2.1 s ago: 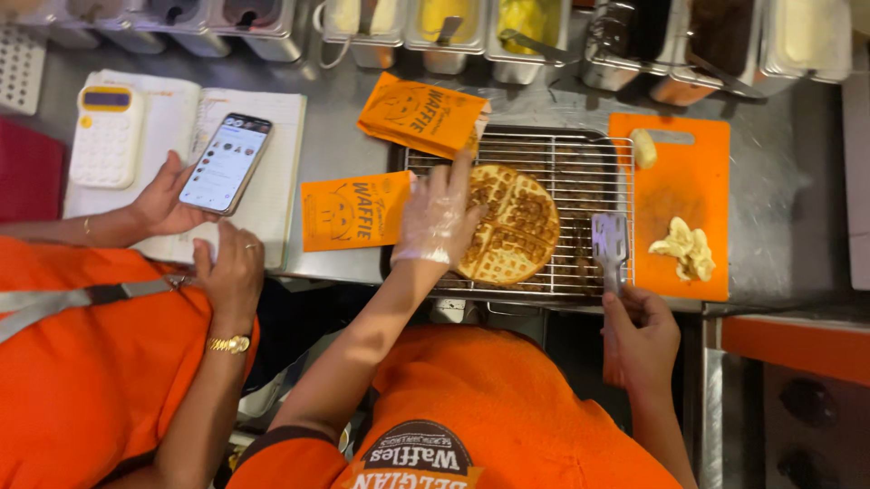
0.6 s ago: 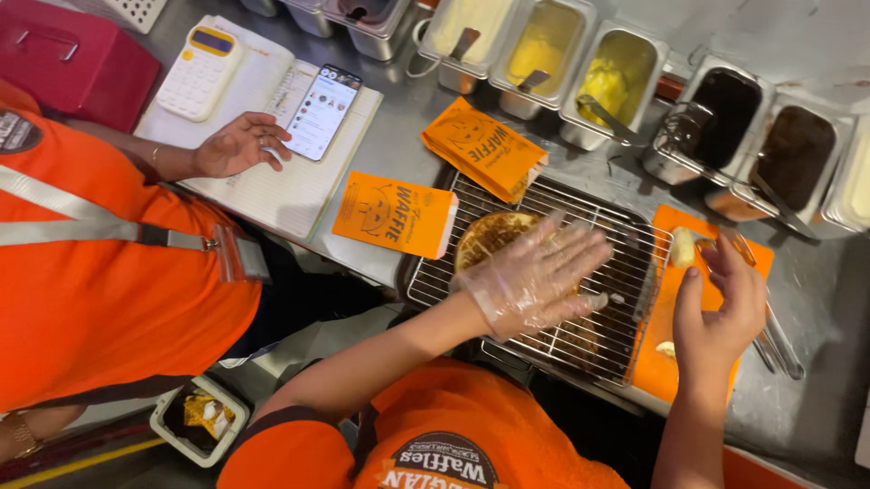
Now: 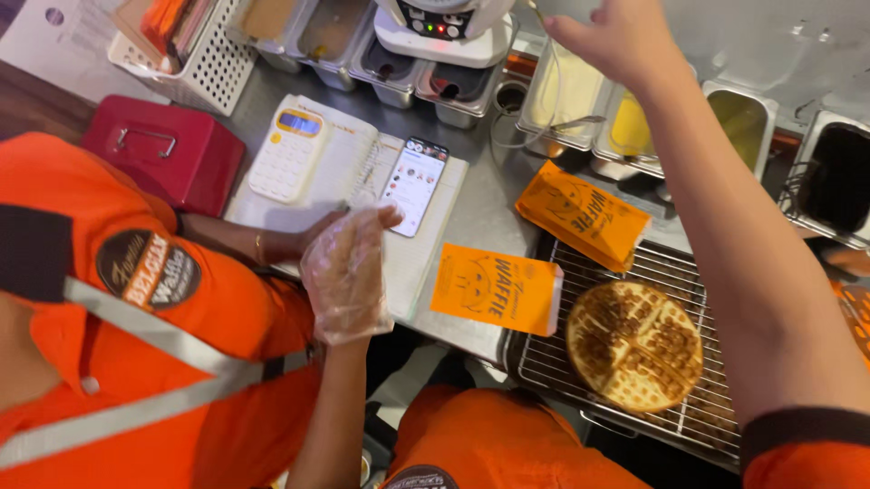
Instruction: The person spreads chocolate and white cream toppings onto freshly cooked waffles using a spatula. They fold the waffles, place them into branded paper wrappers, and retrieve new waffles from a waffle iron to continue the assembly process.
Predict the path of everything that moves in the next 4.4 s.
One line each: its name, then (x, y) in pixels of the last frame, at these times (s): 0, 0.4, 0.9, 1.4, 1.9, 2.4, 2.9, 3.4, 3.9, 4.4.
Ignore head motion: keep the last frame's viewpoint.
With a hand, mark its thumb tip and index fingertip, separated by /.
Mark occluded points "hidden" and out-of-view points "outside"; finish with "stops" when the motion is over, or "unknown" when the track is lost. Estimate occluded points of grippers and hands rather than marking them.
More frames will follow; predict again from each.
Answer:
white portable fan: (443, 20) outside outside outside outside outside stops
white power cable: (510, 144) (510, 144) (491, 64) (467, 45) (447, 29) (429, 24) (420, 33) (486, 21) (470, 18) (417, 52)
left hand: (374, 225)/(383, 212) (315, 183)/(334, 176) (280, 98)/(296, 90) (280, 145)/(299, 139) (309, 175)/(317, 162) (330, 167)/(344, 161) (371, 198)/(381, 149) (394, 157)/(404, 151) (401, 144)/(409, 137) (412, 95)/(416, 87)

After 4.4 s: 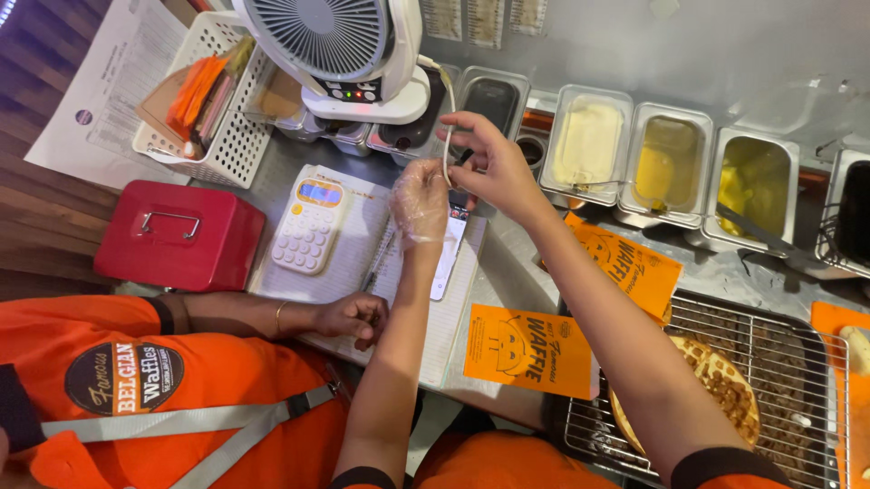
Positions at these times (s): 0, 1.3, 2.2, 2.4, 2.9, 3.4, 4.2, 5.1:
white power cable: (447, 143) (447, 145) (442, 139) (444, 136) (447, 132) (429, 163) stops
clear plastic cream pan lid: (587, 140) (587, 140) (587, 140) (587, 140) (587, 140) (590, 149) (629, 67) (649, 69)
left hand: (439, 170)/(442, 160) (441, 168)/(431, 165) (454, 166)/(431, 162) (450, 166)/(427, 160) (452, 158)/(428, 157) (490, 210)/(455, 194) (491, 279)/(479, 263) (544, 178)/(544, 176)
right hand: (452, 173)/(448, 117) (564, 14)/(563, 18) unknown

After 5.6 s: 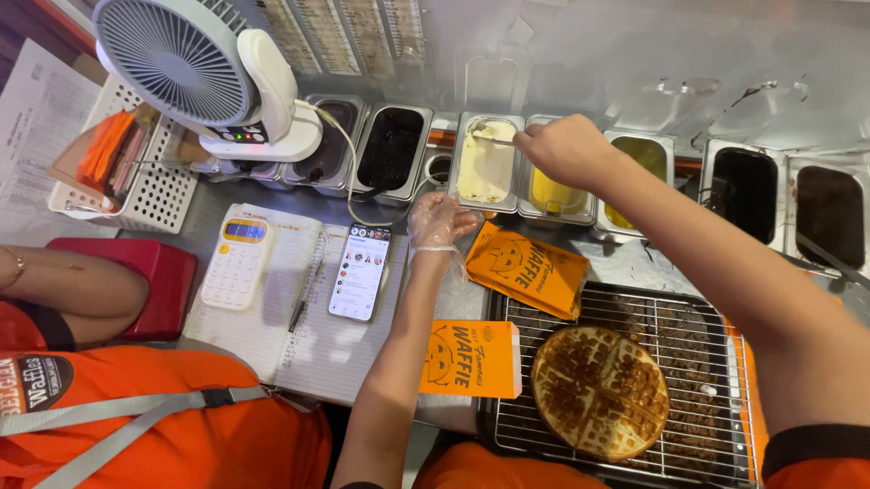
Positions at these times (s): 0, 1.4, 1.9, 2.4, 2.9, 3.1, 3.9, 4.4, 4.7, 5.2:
metal cream spatula: (506, 140) (709, 265) (704, 430) (705, 409) (707, 403) (683, 423) (709, 433) (733, 435) (706, 425) (714, 428)
left hand: (453, 199)/(450, 196) (521, 293)/(528, 282) (645, 395)/(642, 346) (633, 360)/(638, 324) stops
right hand: (535, 149)/(529, 144) (765, 320)/(751, 316) outside/(750, 471) (742, 469)/(735, 438) (749, 466)/(742, 439) (728, 477)/(716, 447) outside/(737, 462) outside/(766, 470) (759, 487)/(744, 453) (761, 488)/(753, 458)

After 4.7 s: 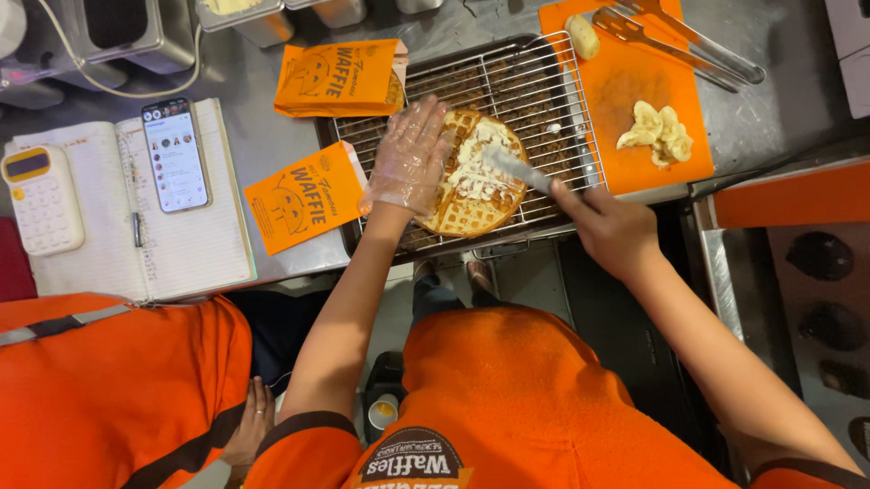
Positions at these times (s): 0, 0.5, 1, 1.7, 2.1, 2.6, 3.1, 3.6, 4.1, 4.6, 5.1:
metal cream spatula: (527, 174) (530, 173) (509, 146) (555, 230) (550, 192) (554, 146) outside outside outside (460, 106) (519, 202)
left hand: (444, 139)/(442, 102) (442, 136)/(439, 100) (440, 136)/(441, 102) (440, 137)/(441, 102) (440, 138)/(440, 104) (436, 150)/(439, 112) (168, 124)/(175, 110) (218, 26)/(228, 23) (223, 33)/(231, 33) (258, 79)/(261, 69) (444, 139)/(447, 92)
right hand: (580, 208)/(553, 181) (573, 206)/(559, 181) (551, 180)/(535, 156) (603, 262)/(578, 232) (598, 234)/(578, 205) (604, 199)/(596, 177) outside outside outside (543, 150)/(516, 116) (570, 242)/(548, 211)

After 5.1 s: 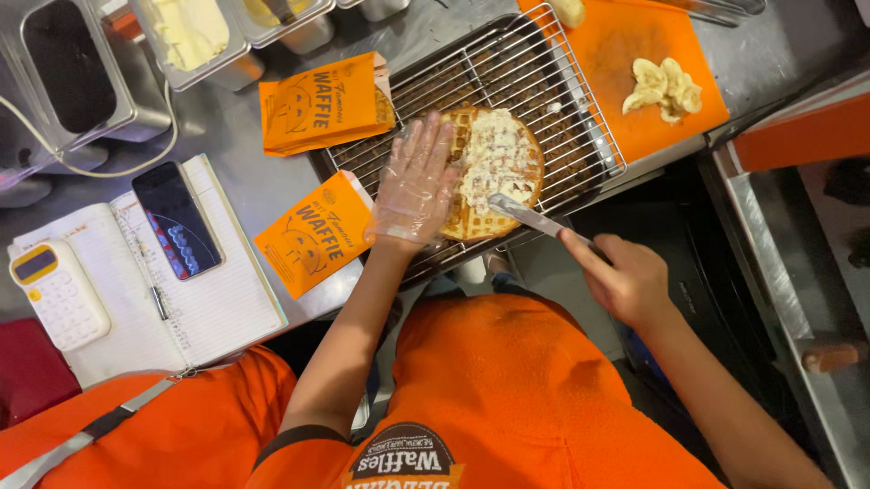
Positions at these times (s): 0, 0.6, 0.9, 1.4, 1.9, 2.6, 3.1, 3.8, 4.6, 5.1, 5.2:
round waffle: (481, 174) (481, 174) (481, 174) (481, 174) (481, 174) (481, 174) (481, 174) (481, 174) (454, 159) (457, 166) (462, 152)
metal slotted tongs: (720, 7) (720, 7) (720, 7) (720, 7) (720, 7) (720, 7) (720, 7) (720, 7) (652, 20) (527, 126) (541, 125)
metal cream spatula: (540, 221) (554, 150) (510, 239) (518, 237) (525, 149) (558, 189) (289, 76) (201, 52) stops
left hand: (451, 170)/(445, 123) (452, 167)/(451, 123) (450, 167)/(451, 124) (446, 167)/(446, 124) (442, 168)/(443, 124) (440, 169)/(442, 124) (437, 186)/(443, 148) (405, 193)/(385, 152) (421, 132)/(419, 101) (393, 99)/(428, 99) (342, 112)/(422, 131)
right hand: (597, 248)/(570, 223) (600, 194)/(583, 167) (570, 270)/(540, 241) (586, 267)/(550, 240) (578, 182)/(548, 159) (622, 230)/(596, 203) (346, 71)/(352, 66) (265, 138)/(231, 125) (691, 51)/(697, 21) (567, 131)/(568, 118) (580, 136)/(577, 130)

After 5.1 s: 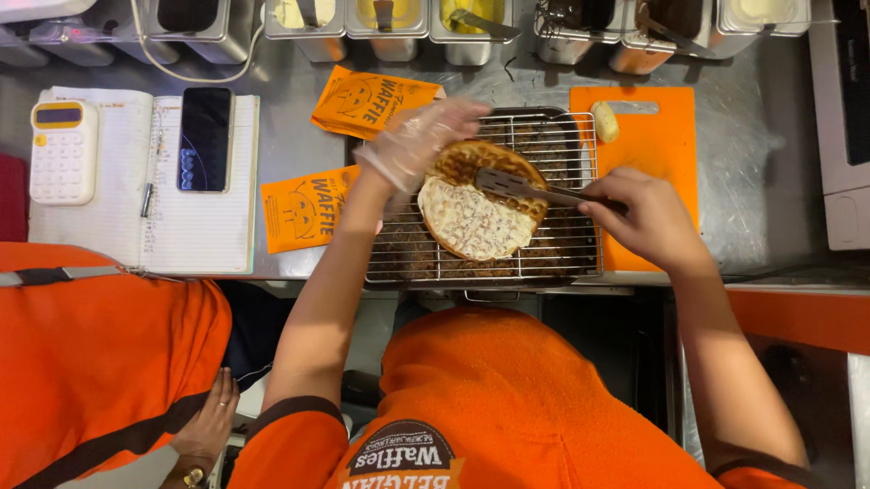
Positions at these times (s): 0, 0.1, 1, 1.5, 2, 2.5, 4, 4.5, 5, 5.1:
round waffle: (481, 200) (489, 191) (476, 201) (400, 224) (270, 214) (224, 196) (217, 83) (253, 106) (461, 196) (490, 206)
metal slotted tongs: (551, 194) (562, 198) (521, 237) (672, 157) (686, 160) stops
metal spatula with dark sauce: hidden hidden hidden hidden hidden (147, 7) outside (255, 30) (595, 198) (604, 222)
left hand: (459, 119)/(483, 134) (412, 111)/(468, 158) (429, 179)/(465, 158) (343, 214)/(378, 190) (210, 220)/(246, 186) (152, 206)/(186, 176) (156, 86)/(189, 60) (203, 131)/(201, 92) (406, 133)/(450, 134) (450, 132)/(491, 151)
right hand: (586, 210)/(590, 200) (595, 218)/(594, 213) (535, 274)/(539, 269) (689, 189)/(705, 175) (345, 53)/(321, 18) (184, 18)/(182, 11) outside (375, 49)/(343, 31) (630, 239)/(632, 223) (635, 261)/(640, 249)

